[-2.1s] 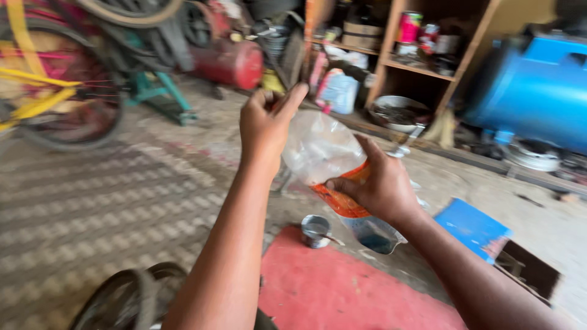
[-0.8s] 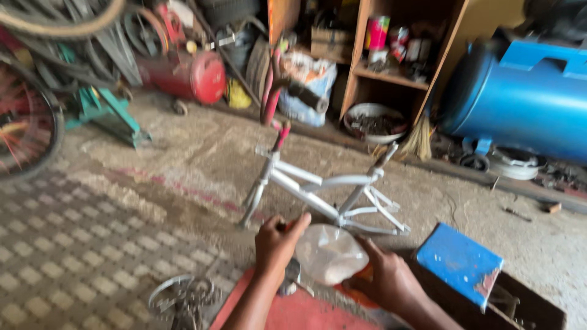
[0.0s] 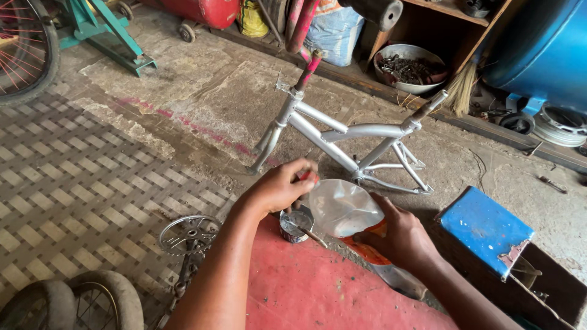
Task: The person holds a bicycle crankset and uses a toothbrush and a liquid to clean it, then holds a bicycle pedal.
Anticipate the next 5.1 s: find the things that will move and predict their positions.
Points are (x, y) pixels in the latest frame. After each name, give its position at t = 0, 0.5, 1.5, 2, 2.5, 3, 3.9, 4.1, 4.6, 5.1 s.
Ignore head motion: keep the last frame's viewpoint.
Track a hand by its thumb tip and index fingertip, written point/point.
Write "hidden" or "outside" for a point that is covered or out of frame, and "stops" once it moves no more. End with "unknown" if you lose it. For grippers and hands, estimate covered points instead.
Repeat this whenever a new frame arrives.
clear plastic bottle with orange label: (360, 227) (357, 224) (375, 236) (372, 235) (370, 232) (369, 231) (359, 201) (360, 199) (351, 198) (285, 179)
small orange bottle cap: (305, 176) (304, 180) (293, 169) (296, 170) (298, 172) (298, 173) hidden hidden (302, 160) (210, 119)
left hand: (319, 180)/(318, 178) (309, 170)/(292, 174) (304, 169)/(288, 177) (307, 170)/(290, 176) (308, 172)/(291, 176) (308, 173)/(291, 176) (312, 166)/(302, 173) (310, 163)/(305, 170) (301, 158)/(308, 150) (201, 103)/(200, 92)
right hand: (355, 242)/(368, 188) (354, 238)/(365, 188) (361, 245)/(366, 206) (361, 246)/(365, 207) (361, 245)/(363, 206) (361, 245)/(363, 203) (355, 218)/(369, 172) (357, 217)/(371, 169) (347, 214)/(361, 165) (285, 198)/(306, 130)

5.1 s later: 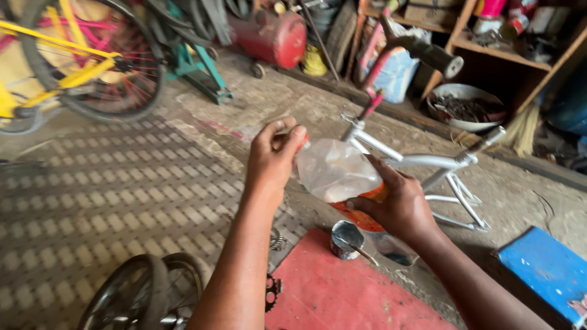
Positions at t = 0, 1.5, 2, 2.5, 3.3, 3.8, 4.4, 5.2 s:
clear plastic bottle with orange label: (353, 191) outside hidden hidden hidden hidden hidden hidden
small orange bottle cap: (302, 141) outside hidden hidden hidden hidden hidden hidden
small tin can of silver liquid: (347, 240) (347, 240) (347, 240) (354, 246) (380, 184) (401, 206) (408, 197) (398, 189)
toothbrush: (363, 253) (363, 253) (363, 253) (371, 247) (408, 177) (440, 218) (442, 199) (445, 198)
left hand: (300, 129)/(296, 122) outside (302, 225)/(297, 205) (340, 234)/(341, 243) (367, 189)/(362, 187) (381, 215)/(374, 203) (395, 216)/(382, 199) (399, 217)/(366, 193)
right hand: (351, 207)/(371, 155) (257, 216)/(265, 195) (357, 249)/(367, 236) (364, 260)/(372, 241) (429, 186)/(419, 178) (439, 218)/(431, 216) (442, 201)/(439, 205) (459, 197)/(458, 209)

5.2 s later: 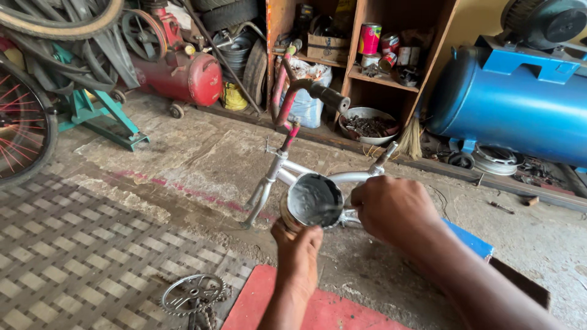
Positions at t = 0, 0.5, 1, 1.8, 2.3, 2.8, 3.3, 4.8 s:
small tin can of silver liquid: (313, 204) (303, 199) (308, 197) (307, 199) (309, 197) (307, 199) (313, 199) (292, 195)
toothbrush: (339, 208) (323, 218) (329, 202) (331, 205) (333, 191) (328, 211) (335, 191) (337, 180)
left hand: (318, 229)/(287, 212) (312, 224)/(287, 214) (315, 223)/(287, 207) (314, 225)/(280, 206) (312, 222)/(285, 206) (309, 222)/(283, 206) (309, 221)/(288, 205) (292, 215)/(271, 204)
right hand: (358, 201)/(361, 211) (330, 214)/(326, 216) (337, 200)/(327, 199) (334, 199)/(327, 203) (350, 192)/(350, 196) (331, 210)/(329, 204) (358, 190)/(355, 201) (353, 185)/(349, 176)

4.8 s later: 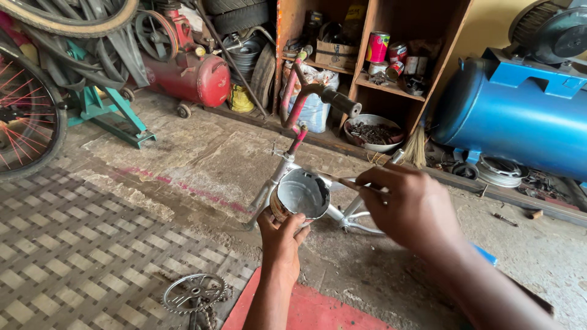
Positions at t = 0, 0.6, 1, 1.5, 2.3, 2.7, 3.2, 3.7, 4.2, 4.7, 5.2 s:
small tin can of silver liquid: (301, 196) (301, 199) (299, 199) (301, 200) (301, 207) (306, 219) (310, 216) (295, 277) (283, 283) stops
toothbrush: (349, 183) (340, 206) (342, 206) (333, 207) (340, 202) (342, 202) (341, 219) (332, 222) (315, 238) (309, 236) (336, 204)
bicycle crankset with pedal: (195, 293) (195, 293) (195, 293) (195, 293) (195, 293) (195, 293) (195, 293) (195, 293) (191, 288) (187, 283) (221, 202)
left hand: (300, 216)/(279, 205) (300, 217)/(276, 205) (298, 216)/(277, 203) (301, 217)/(277, 206) (298, 222)/(282, 216) (300, 234)/(289, 227) (304, 228)/(287, 221) (286, 285)/(284, 286) (207, 287)/(194, 289) (192, 318)/(187, 322) (220, 227)/(225, 235)
right hand: (364, 189)/(361, 180) (352, 210)/(354, 210) (356, 208)/(352, 205) (353, 212)/(348, 207) (360, 207)/(357, 209) (360, 207)/(357, 203) (355, 223)/(353, 223) (349, 224)/(346, 228) (332, 237)/(329, 242) (326, 237)/(326, 240) (353, 209)/(346, 211)

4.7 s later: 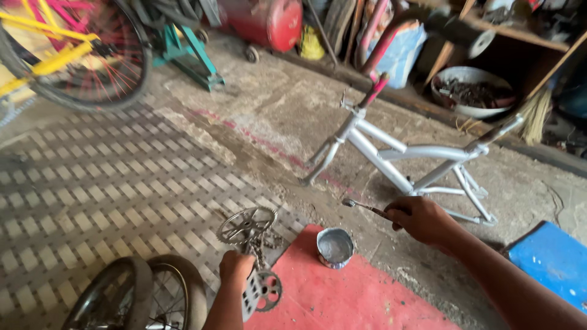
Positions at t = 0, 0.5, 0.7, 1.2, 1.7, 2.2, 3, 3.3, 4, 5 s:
toothbrush: (371, 208) (411, 177) (439, 132) (433, 108) (449, 109) (440, 130) (466, 86) (463, 96) (429, 99) (435, 113)
bicycle crankset with pedal: (248, 229) (282, 160) (295, 125) (350, 122) (365, 130) (372, 132) (378, 133) (383, 140) (398, 149) (399, 156)
left hand: (250, 260)/(245, 263) (278, 183)/(282, 192) (279, 167)/(295, 185) (313, 180)/(320, 200) (321, 184)/(332, 205) (326, 189)/(333, 211) (329, 193)/(335, 214) (337, 199)/(338, 219) (349, 205)/(347, 226) (349, 208)/(345, 229)
right hand: (391, 213)/(390, 215) (432, 185)/(422, 187) (474, 159)/(456, 158) (464, 139)/(462, 116) (479, 138)/(476, 119) (460, 144)/(451, 127) (494, 125)/(491, 111) (486, 126)/(485, 105) (466, 127)/(461, 107) (467, 131)/(461, 125)

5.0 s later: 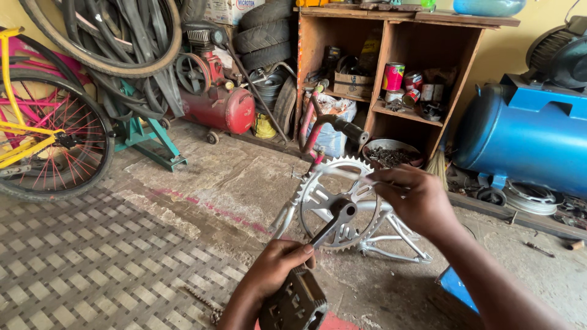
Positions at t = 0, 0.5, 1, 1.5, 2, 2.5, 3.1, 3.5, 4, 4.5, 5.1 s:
toothbrush: (356, 177) (348, 187) (351, 172) (349, 182) (356, 183) (371, 169) (374, 156) (372, 158) (376, 152) (376, 158) (358, 154)
bicycle crankset with pedal: (340, 206) (340, 204) (334, 197) (320, 186) (321, 182) (314, 179) (318, 180) (322, 183) (326, 184) (314, 176) (306, 171)
left hand: (310, 250)/(309, 268) (306, 248)/(305, 265) (303, 243)/(303, 259) (299, 235)/(299, 250) (297, 236)/(300, 249) (292, 230)/(296, 247) (296, 231)/(300, 248) (297, 233)/(301, 251) (300, 234)/(305, 253) (293, 233)/(300, 248) (289, 229)/(297, 246)
right hand: (376, 187)/(372, 183) (371, 194)/(361, 184) (374, 187)/(369, 178) (367, 195)/(368, 187) (378, 195)/(372, 186) (390, 180)/(388, 171) (392, 172)/(390, 164) (388, 173)/(385, 166) (389, 171)/(390, 162) (387, 181)/(386, 178) (368, 183)/(368, 178)

